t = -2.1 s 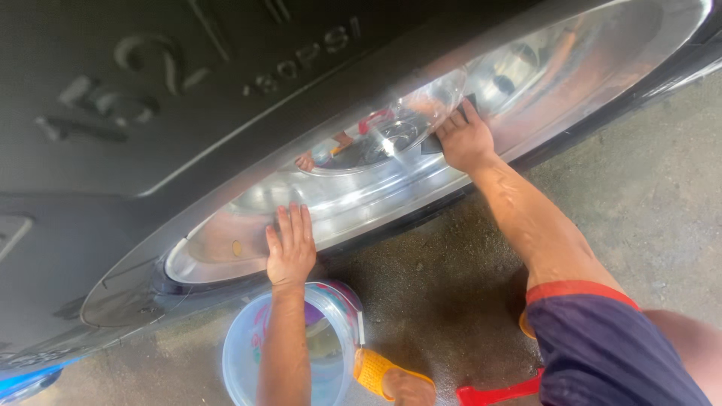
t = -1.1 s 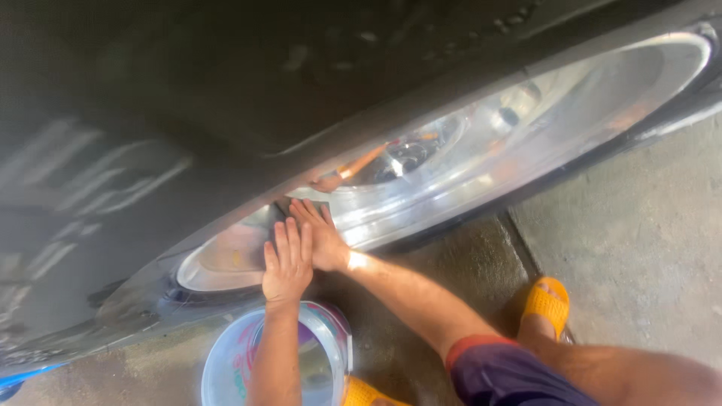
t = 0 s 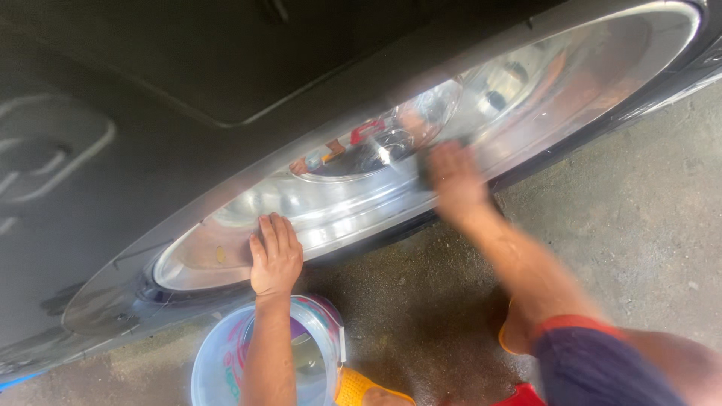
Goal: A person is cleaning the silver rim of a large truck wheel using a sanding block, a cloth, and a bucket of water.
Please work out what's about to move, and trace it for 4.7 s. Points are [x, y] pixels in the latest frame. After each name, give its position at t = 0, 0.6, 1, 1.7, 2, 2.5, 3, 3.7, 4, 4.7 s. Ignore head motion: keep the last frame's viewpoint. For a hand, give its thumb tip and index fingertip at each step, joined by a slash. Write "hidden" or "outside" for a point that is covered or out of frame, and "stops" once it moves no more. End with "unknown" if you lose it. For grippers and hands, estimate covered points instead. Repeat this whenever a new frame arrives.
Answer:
dark gray sandpaper sheet: [438, 165] [416, 168] [413, 170] [437, 198] [351, 233] [397, 216] [449, 191] [403, 216] [382, 223] [467, 305]
left hand: [290, 240]/[283, 224] [291, 241]/[284, 224] [289, 243]/[282, 226] [288, 240]/[284, 226] [286, 240]/[282, 228] [287, 239]/[281, 227] [289, 239]/[283, 225] [288, 243]/[283, 228] [287, 242]/[282, 228] [473, 343]/[435, 310]
right hand: [437, 183]/[430, 156] [413, 180]/[407, 153] [405, 193]/[387, 168] [439, 215]/[417, 193] [362, 253]/[354, 222] [400, 225]/[391, 202] [448, 214]/[440, 194] [401, 227]/[394, 208] [390, 237]/[376, 224] [477, 321]/[465, 305]

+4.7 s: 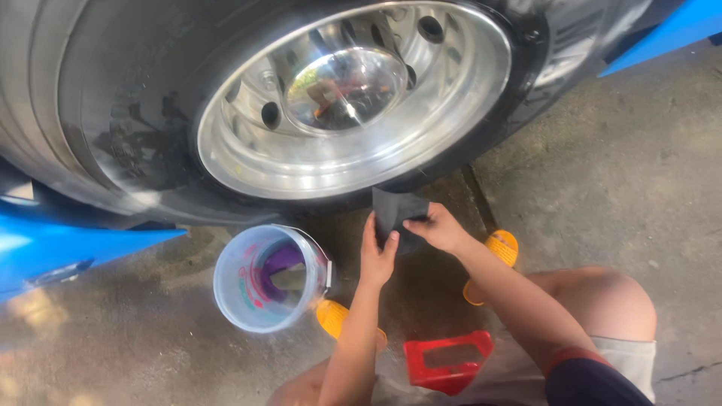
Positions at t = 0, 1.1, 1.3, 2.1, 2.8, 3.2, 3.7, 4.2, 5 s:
dark gray sandpaper sheet: [398, 215] [403, 279] [394, 262] [354, 241] [357, 241] [363, 246] [361, 266] [355, 252] [363, 156]
left hand: [396, 238]/[376, 218] [396, 295]/[392, 291] [379, 271]/[380, 272] [344, 241]/[344, 237] [337, 235]/[344, 234] [364, 256]/[360, 243] [366, 272]/[366, 267] [346, 254]/[350, 249] [186, 211]/[144, 195]
right hand: [405, 228]/[399, 217] [414, 281]/[412, 276] [408, 265]/[397, 257] [361, 258]/[344, 244] [353, 247]/[350, 243] [356, 254]/[357, 229] [353, 267]/[347, 263] [346, 248]/[339, 246] [362, 163]/[360, 150]

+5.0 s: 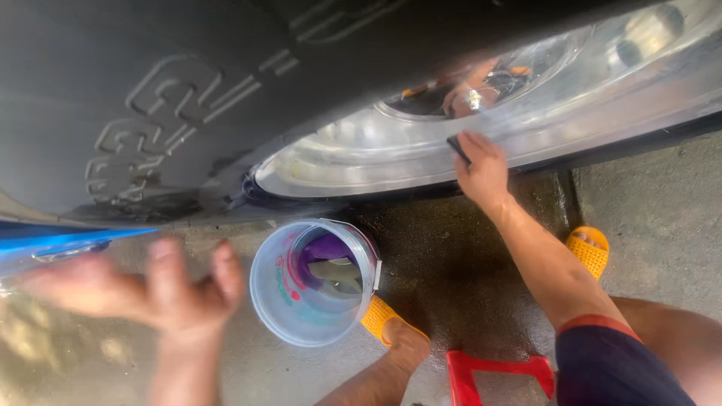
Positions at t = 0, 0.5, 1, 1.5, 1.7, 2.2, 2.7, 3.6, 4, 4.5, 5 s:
dark gray sandpaper sheet: [458, 149] [367, 143] [439, 121] [398, 186] [409, 235] [505, 348] [502, 377] [400, 239] [431, 285] [411, 328] [421, 307]
left hand: [228, 256]/[164, 242] [188, 220]/[63, 219] [187, 209]/[65, 201] [183, 196]/[50, 193] [272, 225]/[173, 216] [487, 366]/[481, 338] [497, 389]/[473, 361] [389, 251]/[389, 240] [391, 311]/[401, 272] [418, 321]/[420, 299] [417, 266]/[424, 263]
right hand: [455, 159]/[454, 139] [365, 151]/[369, 124] [431, 142]/[435, 127] [403, 189]/[408, 198] [421, 250]/[416, 237] [524, 347]/[529, 353] [518, 385]/[516, 394] [433, 241]/[444, 197] [452, 271]/[441, 285] outside/[431, 358] [445, 314]/[406, 311]

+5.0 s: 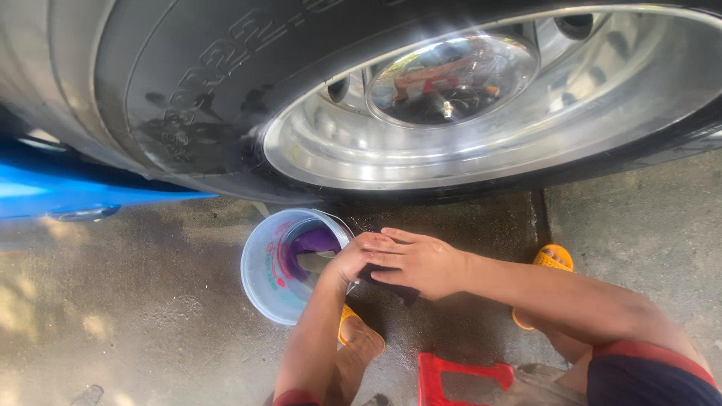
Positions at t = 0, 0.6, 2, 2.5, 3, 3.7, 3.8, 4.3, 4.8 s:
dark gray sandpaper sheet: [389, 283] [393, 144] [457, 166] [485, 164] [362, 169] [319, 165] [386, 166] [347, 175] [472, 182]
left hand: [390, 251]/[397, 249] [276, 154]/[279, 143] [272, 150]/[264, 132] [272, 149]/[264, 129] [272, 146]/[261, 122] [268, 148]/[261, 124] [264, 150]/[262, 126] stops
right hand: [408, 288]/[374, 279] [395, 158]/[400, 115] [445, 199]/[439, 166] [487, 192]/[469, 166] [375, 203]/[355, 166] [333, 209]/[319, 169] [400, 197]/[374, 168] [344, 205]/[353, 172] [469, 210]/[465, 181]

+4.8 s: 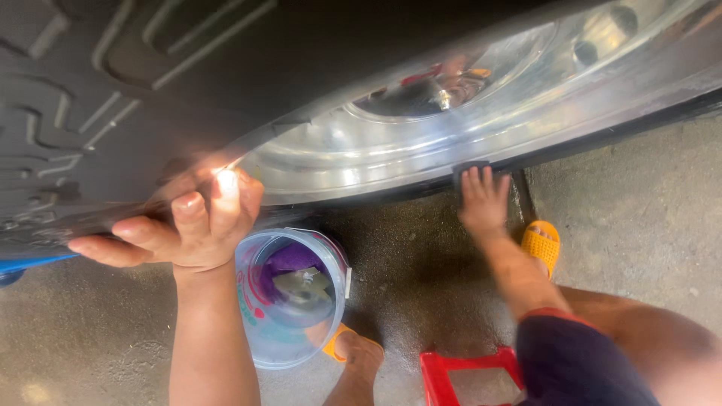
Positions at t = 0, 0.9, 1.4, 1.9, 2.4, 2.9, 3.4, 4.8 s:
dark gray sandpaper sheet: [469, 176] [380, 182] [505, 174] [279, 180] [387, 176] [348, 179] [276, 183] [300, 165]
left hand: [218, 198]/[213, 175] [238, 199]/[216, 188] [243, 194]/[217, 179] [238, 191]/[229, 177] [29, 262]/outside unknown
right hand: [470, 209]/[461, 176] [377, 220]/[380, 188] [502, 207]/[487, 176] [278, 225]/[279, 190] [387, 218]/[380, 186] [264, 205]/[276, 149] [266, 194]/[260, 146] [311, 208]/[294, 176]

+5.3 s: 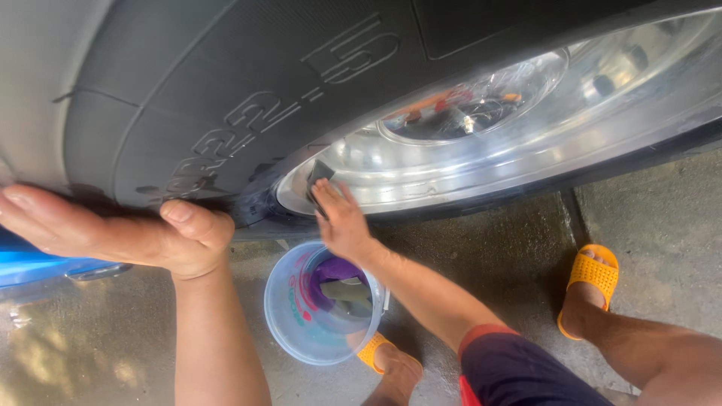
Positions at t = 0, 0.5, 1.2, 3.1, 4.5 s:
dark gray sandpaper sheet: [319, 180] [327, 173] [337, 180] [651, 100] [393, 169]
left hand: [168, 217]/[19, 203] [169, 213]/[19, 198] [170, 205]/[65, 206] unknown
right hand: [328, 215]/[318, 188] [324, 211]/[323, 182] [339, 213]/[329, 185] [652, 175]/[644, 134] outside

